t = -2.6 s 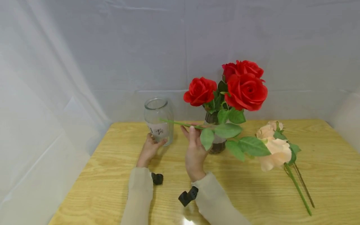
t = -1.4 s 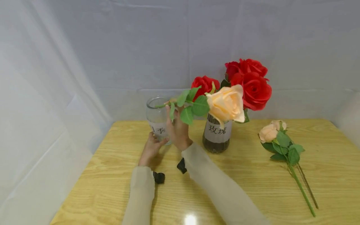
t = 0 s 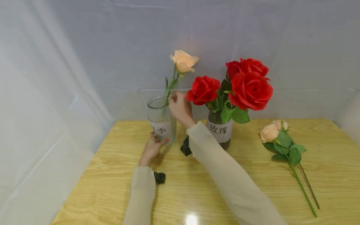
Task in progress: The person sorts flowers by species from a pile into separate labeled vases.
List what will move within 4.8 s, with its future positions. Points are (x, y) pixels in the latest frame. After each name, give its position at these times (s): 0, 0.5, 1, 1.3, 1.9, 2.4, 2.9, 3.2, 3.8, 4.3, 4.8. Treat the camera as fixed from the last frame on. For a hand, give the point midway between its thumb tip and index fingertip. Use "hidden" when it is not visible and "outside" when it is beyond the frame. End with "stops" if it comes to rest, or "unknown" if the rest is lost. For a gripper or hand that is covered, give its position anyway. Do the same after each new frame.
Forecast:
right hand: (167, 102) (172, 112) (178, 124) (182, 130) (195, 141) (212, 143) (233, 145) (249, 147) (278, 149) (294, 151) (297, 154)

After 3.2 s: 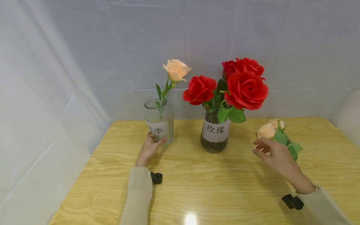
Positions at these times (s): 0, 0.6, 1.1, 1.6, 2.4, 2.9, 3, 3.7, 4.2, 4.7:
peach rose with brown stem: (291, 152) (291, 152) (291, 152) (291, 152) (291, 152) (293, 156) (293, 156) (303, 145) (311, 138) (311, 136)
right hand: (246, 146) (274, 148) (290, 150) (294, 153) (292, 164) (290, 170) (290, 170) (301, 160) (309, 156) (300, 155)

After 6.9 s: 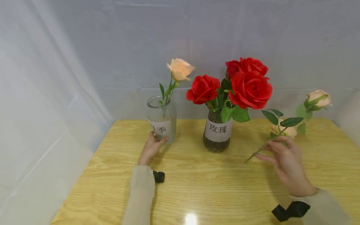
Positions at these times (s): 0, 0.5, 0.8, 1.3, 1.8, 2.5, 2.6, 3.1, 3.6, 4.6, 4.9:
peach rose with brown stem: (290, 124) (280, 121) (277, 121) (268, 126) (266, 131) (244, 139) (240, 140) (232, 141) (224, 128) (179, 78) (151, 69)
right hand: (262, 139) (250, 133) (242, 132) (229, 132) (214, 131) (192, 135) (187, 137) (177, 136) (172, 120) (157, 100) (153, 100)

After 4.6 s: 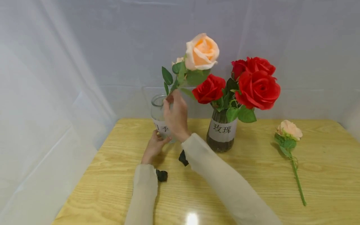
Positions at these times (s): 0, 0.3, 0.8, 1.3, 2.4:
peach rose with brown stem: (183, 77) (155, 68) (132, 88) stops
right hand: (162, 99) (157, 99) (156, 102) (172, 116) (230, 138)

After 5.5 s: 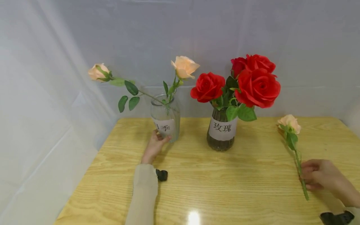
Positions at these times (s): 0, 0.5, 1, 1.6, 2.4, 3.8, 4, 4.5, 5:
peach rose with green stem: (296, 153) (303, 138) (312, 135) (323, 136) (321, 125) (296, 136) (290, 137) (275, 140) (256, 129)
right hand: (293, 168) (286, 155) (286, 147) (287, 141) (276, 128) (227, 124) (218, 128) (203, 131) (190, 123)

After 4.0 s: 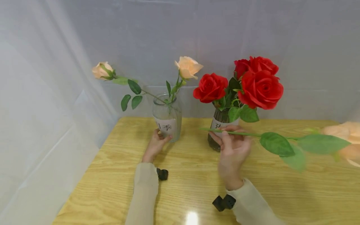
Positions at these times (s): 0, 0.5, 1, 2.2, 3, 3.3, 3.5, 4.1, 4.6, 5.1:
peach rose with brown stem: (134, 87) (134, 87) (134, 87) (134, 87) (134, 87) (134, 87) (134, 87) (134, 87) (134, 87) (143, 79)
peach rose with green stem: (292, 139) (278, 141) (259, 130) (210, 70) (172, 62) (161, 65) (155, 67) (149, 85) (147, 88) (157, 88)
right hand: (220, 129) (205, 131) (192, 123) (168, 90) (163, 97) (163, 99) (162, 100) (163, 102) (161, 102) (156, 105)

